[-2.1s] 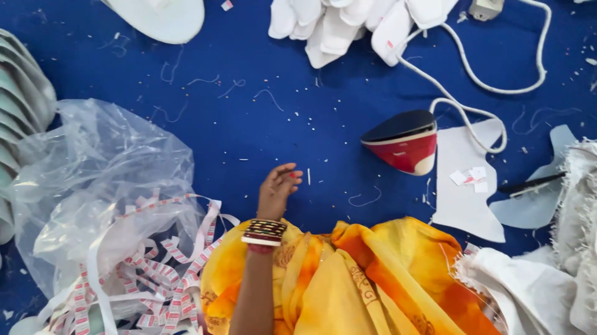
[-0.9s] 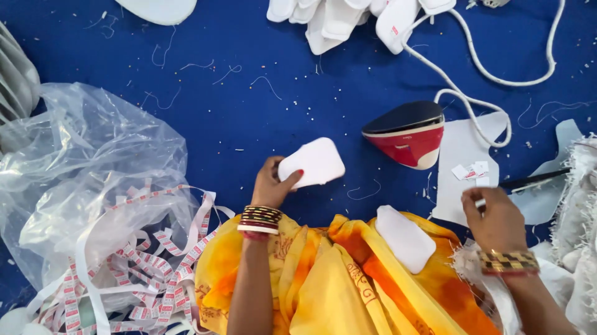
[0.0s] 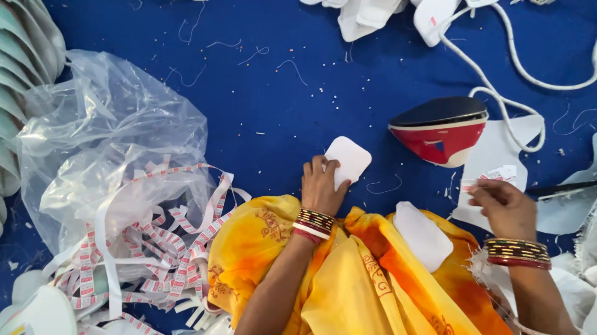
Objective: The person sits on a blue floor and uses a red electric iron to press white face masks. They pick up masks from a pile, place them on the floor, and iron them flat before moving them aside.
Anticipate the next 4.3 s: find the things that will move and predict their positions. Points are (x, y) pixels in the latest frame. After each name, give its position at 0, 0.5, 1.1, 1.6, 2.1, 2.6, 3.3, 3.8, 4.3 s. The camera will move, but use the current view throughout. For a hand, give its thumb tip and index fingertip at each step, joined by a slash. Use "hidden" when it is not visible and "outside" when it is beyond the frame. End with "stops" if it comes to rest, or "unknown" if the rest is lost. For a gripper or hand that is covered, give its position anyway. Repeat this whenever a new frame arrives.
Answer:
red electric iron: (442, 132) (442, 132) (442, 132) (428, 113) (385, 144) (371, 155) (369, 156) (419, 91) (443, 119)
white padded fabric piece: (345, 162) (344, 160) (345, 159) (346, 162) (344, 160) (342, 169) (341, 170) (308, 96) hidden
small red and white label: (468, 186) (349, 155) (347, 152) (350, 155) hidden hidden hidden (314, 77) hidden
left hand: (347, 183)/(338, 165) (349, 184)/(339, 163) (358, 189)/(344, 154) (361, 192)/(345, 156) (361, 191)/(345, 153) (348, 189)/(331, 167) (350, 190)/(322, 168) (310, 100)/(294, 87) (363, 104)/(357, 84)
right hand: (472, 189)/(475, 185) (349, 159)/(354, 160) (378, 177)/(392, 171) (420, 137)/(434, 128) (351, 148)/(381, 147) (338, 154)/(367, 151) (341, 164)/(366, 154) (412, 125)/(430, 108) (443, 185)/(459, 176)

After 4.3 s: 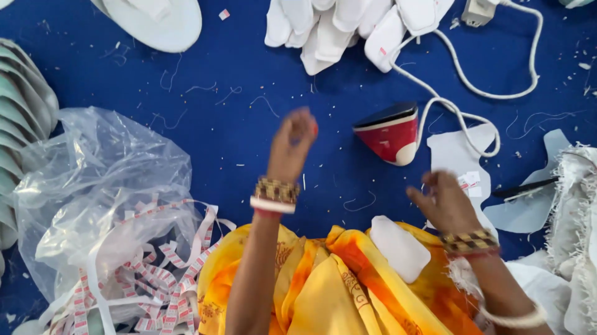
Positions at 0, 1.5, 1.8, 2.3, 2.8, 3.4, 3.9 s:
red electric iron: (392, 134) (392, 134) (392, 134) (392, 134) (339, 153) (334, 150) (329, 165)
white padded fabric piece: (400, 248) (317, 186) (315, 182) (318, 185) (316, 186) (316, 185) (318, 195)
left hand: (317, 131)/(309, 114) (329, 193)/(311, 180) (328, 202)/(319, 179) (328, 204)/(316, 179) (327, 207)/(317, 180) (327, 209)/(315, 187) (326, 206)/(303, 195)
right hand: (403, 194)/(418, 183) (324, 176)/(327, 172) (324, 173)/(328, 168) (372, 175)/(396, 163) (330, 156)/(349, 138) (308, 161)/(328, 148) (301, 175)/(322, 161)

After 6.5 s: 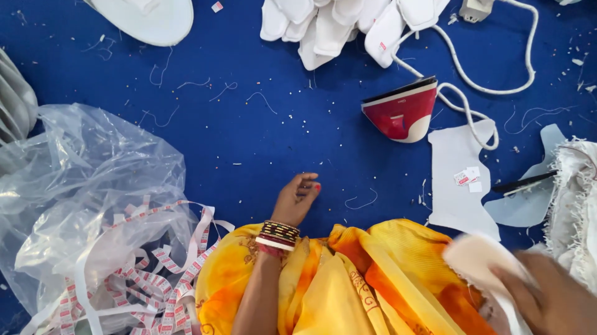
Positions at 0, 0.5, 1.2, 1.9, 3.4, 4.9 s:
red electric iron: (403, 112) (403, 112) (403, 112) (403, 112) (345, 150) (339, 160)
white padded fabric piece: (485, 265) (295, 182) (320, 177) (322, 176) (319, 176) (317, 192)
left hand: (318, 188)/(316, 177) (305, 183)/(293, 167) (326, 193)/(307, 170) (327, 194)/(310, 176) (323, 195)/(319, 171) (318, 203)/(297, 188)
right hand: (533, 265)/(538, 248) (370, 216)/(373, 214) (460, 180)/(468, 175) (351, 182)/(357, 179) (327, 153)/(354, 141) (313, 166)/(337, 152)

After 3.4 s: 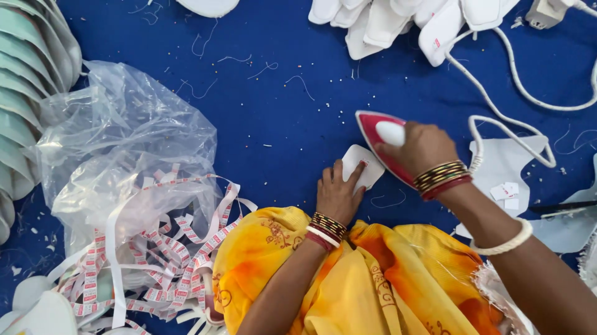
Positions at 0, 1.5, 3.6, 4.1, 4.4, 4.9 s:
red electric iron: (392, 144) (381, 154) (443, 114) stops
white padded fabric piece: (362, 167) (356, 183) hidden hidden hidden hidden
white padded fabric piece: hidden hidden hidden (402, 216) (344, 176) (352, 168)
left hand: (362, 187)/(363, 162) (356, 195)/(336, 176) (331, 171)/(332, 160) (380, 206)/(384, 186) (342, 177)/(336, 169) (354, 188)/(344, 161)
right hand: (379, 144)/(408, 135) (359, 156)/(385, 145) unknown

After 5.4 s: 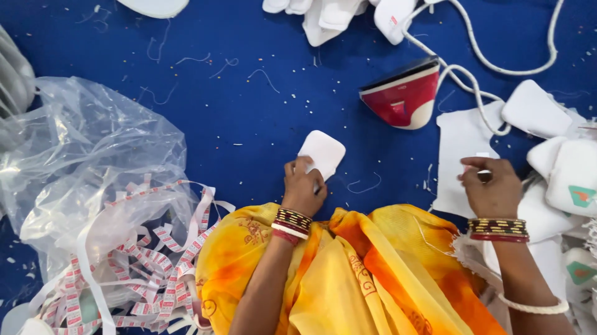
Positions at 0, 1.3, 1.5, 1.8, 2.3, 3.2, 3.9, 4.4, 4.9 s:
red electric iron: (403, 95) (403, 95) (403, 95) (383, 92) (346, 140) (343, 153) (383, 78) (404, 100) (404, 100)
white padded fabric piece: (320, 155) (318, 155) (319, 156) (318, 159) (314, 160) (315, 173) (286, 102) hidden hidden
mint and white shoe upper: hidden hidden hidden hidden hidden hidden hidden (169, 187) (207, 200)
small red and white label: hidden (326, 147) (324, 149) (322, 153) hidden hidden (293, 82) hidden hidden
left hand: (322, 180)/(320, 174) (323, 182)/(322, 150) (321, 183)/(319, 152) (319, 187)/(318, 155) (317, 187)/(316, 154) (313, 179)/(302, 176) (285, 116)/(275, 110) (291, 152)/(287, 139) (206, 200)/(199, 191)
right hand: (465, 167)/(466, 161) (338, 147)/(341, 141) (380, 142)/(408, 132) (377, 106)/(388, 96) (314, 145)/(344, 137) (320, 156)/(342, 144) (374, 115)/(387, 95) (482, 154)/(500, 132) (487, 173)/(492, 173)

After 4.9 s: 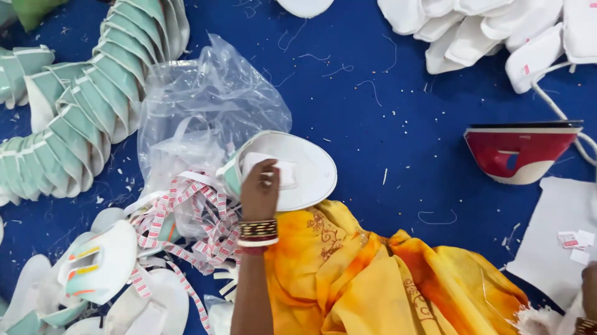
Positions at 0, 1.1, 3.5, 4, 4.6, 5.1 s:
mint and white shoe upper: (283, 172) (342, 197) outside outside stops
left hand: (282, 171)/(279, 162) (320, 173)/(319, 156) (290, 18)/(287, 20) (277, 28)/outside (382, 163)/(387, 153) (393, 149)/(399, 143)
right hand: (571, 257)/(578, 260) (374, 198)/(382, 165) unknown

